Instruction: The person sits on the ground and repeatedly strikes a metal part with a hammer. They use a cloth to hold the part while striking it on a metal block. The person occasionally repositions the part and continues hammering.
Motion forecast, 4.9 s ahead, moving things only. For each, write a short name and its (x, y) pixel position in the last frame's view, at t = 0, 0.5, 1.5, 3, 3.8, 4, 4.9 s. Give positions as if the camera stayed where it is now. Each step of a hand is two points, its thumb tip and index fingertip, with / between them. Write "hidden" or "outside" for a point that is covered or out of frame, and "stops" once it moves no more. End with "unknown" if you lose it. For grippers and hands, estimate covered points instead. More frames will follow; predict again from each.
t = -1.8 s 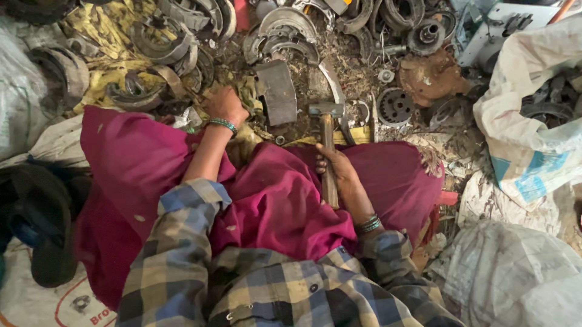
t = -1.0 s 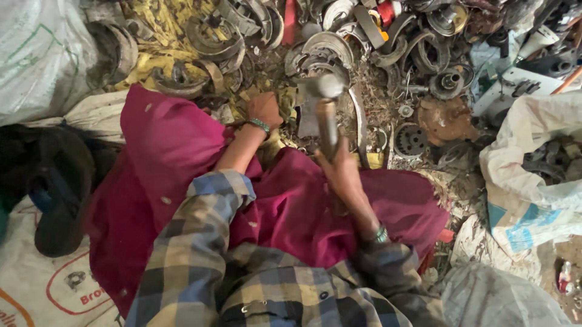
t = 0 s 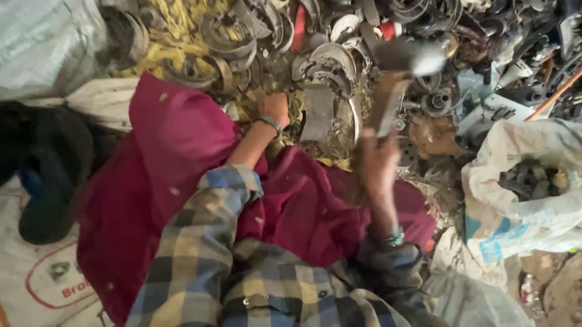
wooden-handled hammer: (387, 109) (337, 134) (516, 129) (504, 145) (438, 138) (344, 137) (411, 124)
right hand: (370, 140)/(374, 136) (340, 146)/(351, 140) (459, 147)/(448, 134) (435, 172)/(432, 152) (362, 147)/(369, 142) (342, 151)/(345, 153) (403, 148)/(392, 149)

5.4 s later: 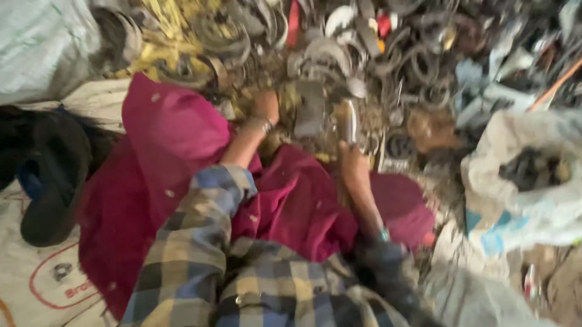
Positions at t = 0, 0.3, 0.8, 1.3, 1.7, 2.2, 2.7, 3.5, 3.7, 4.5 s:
wooden-handled hammer: (346, 132) (489, 117) (367, 132) (344, 132) (351, 145) (357, 178) (350, 170) (356, 156) stops
olive-green cloth: (286, 104) (288, 112) (289, 107) (288, 104) (288, 101) (308, 132) (253, 55) (231, 44) (237, 45) (292, 96)
small dark metal part: hidden hidden hidden hidden hidden hidden hidden hidden (325, 142) (404, 135)
left hand: (275, 106)/(275, 103) (275, 114)/(278, 107) (277, 107)/(276, 104) (274, 108)/(274, 106) (274, 102)/(274, 98) (303, 130)/(309, 115) (235, 48)/(224, 30) (228, 50)/(219, 33) (229, 42)/(218, 29) (289, 114)/(286, 82)
right hand: (345, 147)/(343, 153) (465, 150)/(438, 140) (362, 152)/(365, 153) (337, 150)/(347, 138) (354, 152)/(342, 163) (346, 163)/(359, 147) (340, 148)/(339, 139) (312, 164)/(311, 147) (311, 164)/(313, 146) (391, 139)/(399, 126)

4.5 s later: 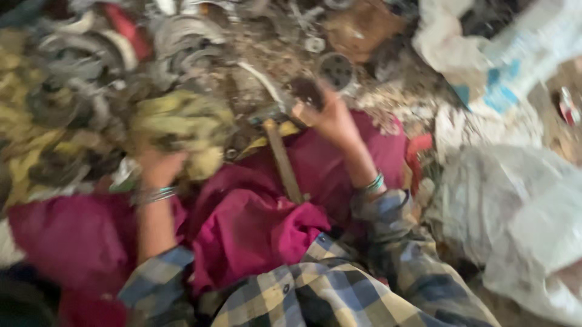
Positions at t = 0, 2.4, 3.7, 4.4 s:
olive-green cloth: (182, 127) (247, 150) (235, 170) (228, 177)
curved metal brake shoe: (59, 102) (66, 118) (96, 109) (234, 148)
left hand: (193, 145)/(165, 119) outside/(6, 118) (59, 119)/(79, 105) (215, 146)/(230, 133)
right hand: (295, 108)/(298, 84) (264, 149)/(264, 116) (247, 178)/(242, 138) (245, 187)/(251, 152)

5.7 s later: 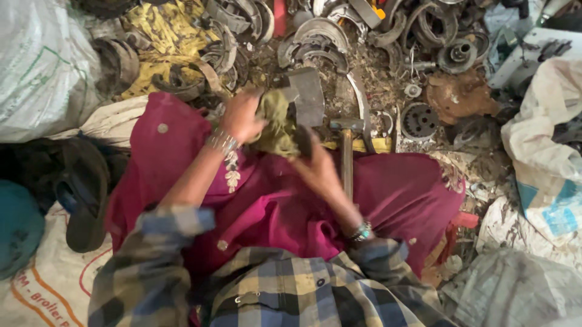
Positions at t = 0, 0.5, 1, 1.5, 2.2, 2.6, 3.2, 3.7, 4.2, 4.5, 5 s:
wooden-handled hammer: (346, 159) (345, 162) (343, 158) (344, 147) (344, 147) (344, 147) (344, 147) (344, 147) (344, 147) (344, 147) (354, 149)
olive-green cloth: (275, 123) (276, 122) (277, 118) (274, 116) (266, 108) (278, 114) (289, 111) (289, 112) (289, 115) (291, 113) (292, 109)
gray metal block: (307, 96) (307, 96) (307, 96) (298, 90) (306, 75) (313, 87) (315, 82) (314, 83) (313, 84) (317, 92) (317, 92)
curved metal brake shoe: (288, 94) (289, 95) (289, 93) (286, 90) (271, 76) (293, 88) (305, 89) stops
left hand: (265, 119)/(264, 90) (265, 113)/(265, 104) (270, 116)/(266, 109) (264, 108)/(261, 100) (257, 100)/(244, 86) (267, 107)/(262, 99) (283, 106)/(282, 97) (291, 103)/(283, 96) (278, 104)/(280, 98) (280, 106)/(281, 99) (285, 107)/(282, 99)
right hand: (291, 159)/(302, 124) (344, 162)/(345, 158) (336, 158)/(339, 158) (288, 120)/(318, 79) (315, 95)/(316, 44) (302, 114)/(335, 72) (304, 110)/(339, 67) (303, 113)/(338, 66) (300, 113)/(335, 65) (329, 137)/(359, 104) (352, 143)/(348, 153)

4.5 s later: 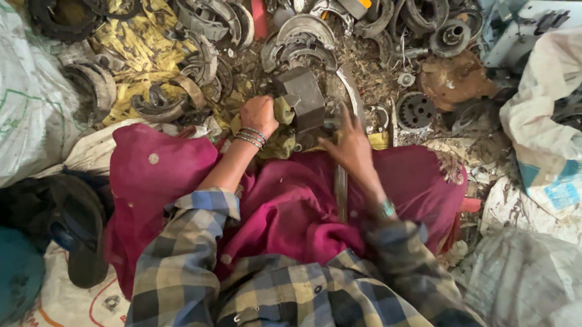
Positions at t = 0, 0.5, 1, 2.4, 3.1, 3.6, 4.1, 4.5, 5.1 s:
wooden-handled hammer: (341, 173) (349, 155) (365, 132) (422, 117) (360, 131) (519, 122) (478, 91) (330, 123) (321, 119)
olive-green cloth: (281, 123) (282, 118) (284, 121) (290, 119) (291, 115) (290, 114) (291, 116) (291, 115) (283, 106)
left hand: (270, 116)/(270, 109) (274, 117)/(270, 110) (277, 121)/(272, 112) (279, 117)/(279, 114) (278, 107)/(278, 109) (275, 109)/(277, 109) (276, 114)/(275, 113) (279, 109)/(278, 110) (279, 114)/(277, 111)
right hand: (322, 144)/(349, 107) (347, 147)/(343, 157) (353, 161)/(365, 141) (340, 136)/(352, 124) (343, 139)/(353, 124) (403, 141)/(406, 121) (435, 137)/(422, 122) (332, 135)/(345, 125) (326, 136)/(337, 129)

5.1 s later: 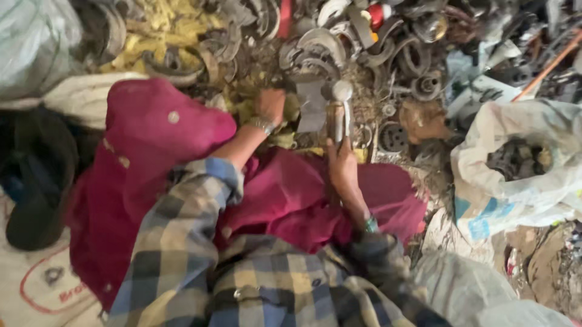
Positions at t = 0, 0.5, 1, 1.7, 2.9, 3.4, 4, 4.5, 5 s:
wooden-handled hammer: (336, 127) (459, 148) (516, 161) (501, 122) (479, 122) (360, 131) (350, 138) (332, 138) (514, 158)
olive-green cloth: (288, 111) (295, 123) (292, 121) (288, 114) (290, 122) (288, 119) (291, 123) (292, 119) (289, 116)
right hand: (334, 144)/(341, 142) (376, 136)/(392, 130) (490, 156)/(526, 146) (458, 150)/(457, 130) (420, 147)/(408, 141) (357, 150)/(357, 151) (346, 152)/(353, 151) (336, 153)/(337, 155) (405, 145)/(417, 141)

